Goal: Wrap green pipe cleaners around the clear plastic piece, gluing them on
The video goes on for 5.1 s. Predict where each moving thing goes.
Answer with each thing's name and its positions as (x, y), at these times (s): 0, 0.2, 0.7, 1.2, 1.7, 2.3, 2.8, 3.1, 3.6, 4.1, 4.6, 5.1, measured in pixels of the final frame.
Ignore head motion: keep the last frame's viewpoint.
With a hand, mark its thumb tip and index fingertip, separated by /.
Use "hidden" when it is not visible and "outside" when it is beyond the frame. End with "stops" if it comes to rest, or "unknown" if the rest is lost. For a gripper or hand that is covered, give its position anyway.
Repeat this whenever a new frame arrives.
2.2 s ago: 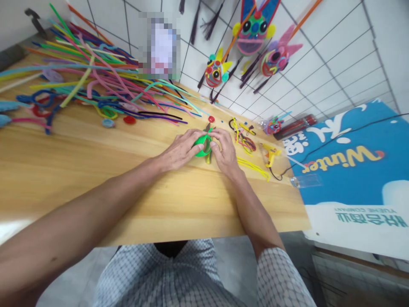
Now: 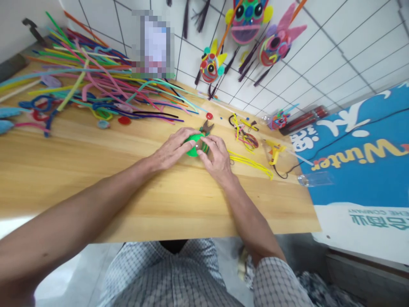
clear plastic ball wrapped in green pipe cleaner: (197, 145) (197, 144) (197, 144) (197, 144) (196, 144) (196, 145) (195, 144) (196, 141) (202, 134) (208, 127) (206, 130) (205, 129)
left hand: (195, 142)/(203, 136) (195, 143)/(203, 136) (198, 144)/(202, 136) (198, 145)/(202, 136) (196, 147)/(202, 134) (195, 146)/(202, 134) (195, 144)/(199, 133) (195, 144)/(197, 131) (206, 135)/(207, 125) (208, 129)/(212, 119) stops
right hand: (199, 150)/(198, 137) (199, 150)/(198, 137) (198, 151)/(198, 137) (198, 151)/(198, 136) (197, 151)/(196, 137) (198, 152)/(198, 135) (196, 150)/(196, 135) (196, 148)/(196, 134) (204, 139)/(203, 126) (209, 136)/(209, 121) stops

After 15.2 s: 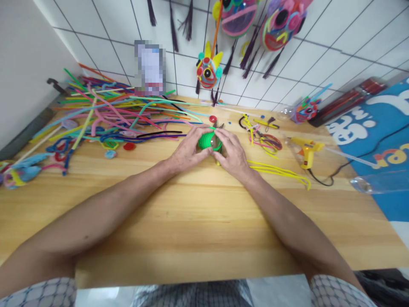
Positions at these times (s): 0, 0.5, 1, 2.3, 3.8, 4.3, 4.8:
left hand: (214, 150)/(215, 132) (212, 146)/(215, 132) (210, 144)/(215, 133) (210, 144)/(215, 133) (210, 142)/(214, 134) (212, 146)/(214, 134) (212, 147)/(214, 130)

